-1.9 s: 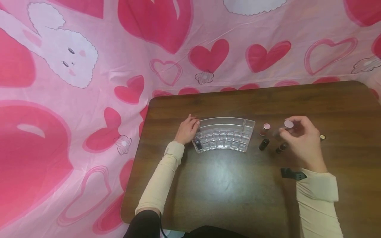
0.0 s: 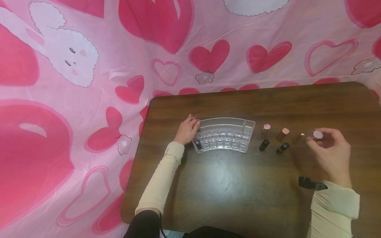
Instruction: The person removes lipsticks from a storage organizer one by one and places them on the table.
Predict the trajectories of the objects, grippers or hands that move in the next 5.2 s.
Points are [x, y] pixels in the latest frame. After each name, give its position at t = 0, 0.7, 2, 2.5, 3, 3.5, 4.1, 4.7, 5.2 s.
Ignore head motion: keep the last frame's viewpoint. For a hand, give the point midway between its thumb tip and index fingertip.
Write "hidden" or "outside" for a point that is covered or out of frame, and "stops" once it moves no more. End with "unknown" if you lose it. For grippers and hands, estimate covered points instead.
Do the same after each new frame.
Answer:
lilac lipstick with pale pink round top: [314, 138] [309, 143] [303, 148] [302, 149] stops
right hand: [315, 137] [311, 143] [306, 149] stops

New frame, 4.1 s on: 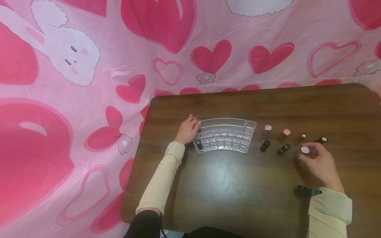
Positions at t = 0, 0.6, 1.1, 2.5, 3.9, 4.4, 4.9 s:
right hand: [304, 152] [304, 152] [305, 151] [300, 138] [222, 145] [207, 145] [200, 144]

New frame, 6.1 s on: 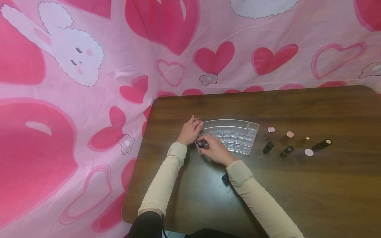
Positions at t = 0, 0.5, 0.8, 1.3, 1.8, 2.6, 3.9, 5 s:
right hand: [199, 147] [199, 146] [199, 147] [200, 147] [200, 147] [199, 145] [201, 143] [205, 141]

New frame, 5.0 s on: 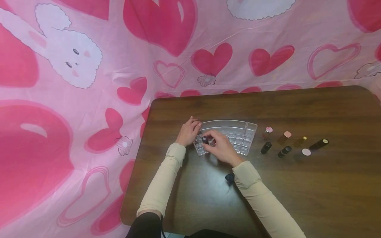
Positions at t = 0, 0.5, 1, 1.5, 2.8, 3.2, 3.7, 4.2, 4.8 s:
dark navy square lipstick: [205, 140] [206, 139] [209, 139] [213, 137] [230, 134] [235, 134] [242, 132] [250, 131] [264, 130]
right hand: [203, 142] [205, 141] [207, 141] [211, 139] [229, 136] [234, 135] [241, 133] [250, 131] [265, 131]

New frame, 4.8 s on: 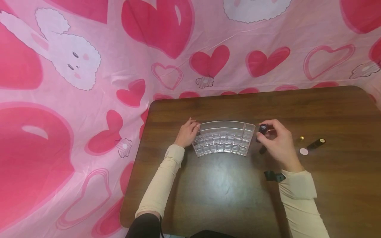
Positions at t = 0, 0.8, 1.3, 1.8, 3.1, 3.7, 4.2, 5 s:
dark navy square lipstick: [262, 130] [279, 131] [287, 132] [293, 132] [318, 139] [329, 142] [331, 147] [324, 152]
right hand: [262, 131] [278, 130] [287, 131] [292, 132] [320, 137] [331, 141] [335, 146] [330, 152]

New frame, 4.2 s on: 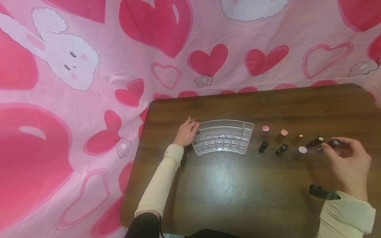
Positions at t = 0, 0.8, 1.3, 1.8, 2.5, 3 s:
dark navy square lipstick: [330, 145] [323, 151] [320, 154] stops
right hand: [334, 144] [329, 150] [323, 154] [322, 157] stops

